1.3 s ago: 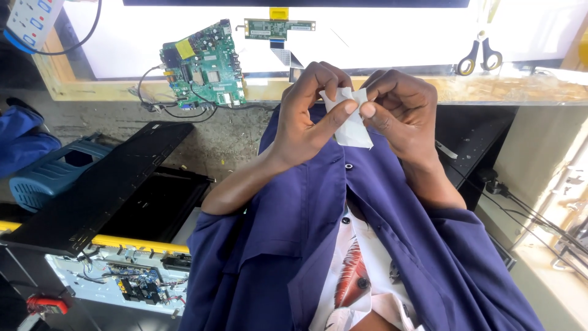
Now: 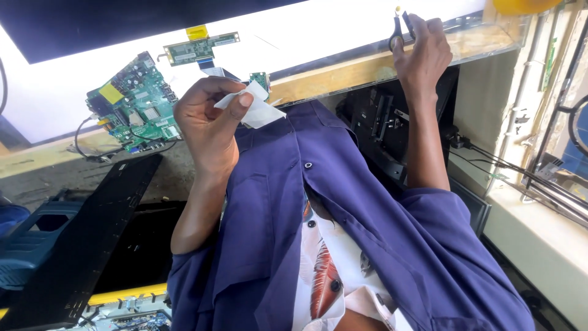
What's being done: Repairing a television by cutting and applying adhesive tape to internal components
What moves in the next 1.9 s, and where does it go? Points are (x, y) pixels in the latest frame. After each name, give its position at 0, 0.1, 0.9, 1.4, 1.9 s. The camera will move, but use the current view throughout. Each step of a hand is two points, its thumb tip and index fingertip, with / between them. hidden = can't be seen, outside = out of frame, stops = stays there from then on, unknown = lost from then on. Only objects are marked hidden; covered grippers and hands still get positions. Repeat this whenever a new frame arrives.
piece of white adhesive tape: (254, 106) (255, 104) (249, 115) (254, 122) (256, 127)
black-handled scissors: (401, 20) (400, 20) (297, 137) (286, 148) (285, 145)
left hand: (249, 93)/(240, 88) (248, 92)/(238, 88) (250, 96)/(240, 87) (258, 103)/(245, 97) (265, 110)/(250, 99)
right hand: (400, 36)/(413, 16) (399, 34)/(409, 17) (307, 169)/(289, 147) (298, 183)/(279, 154) (293, 177)/(282, 155)

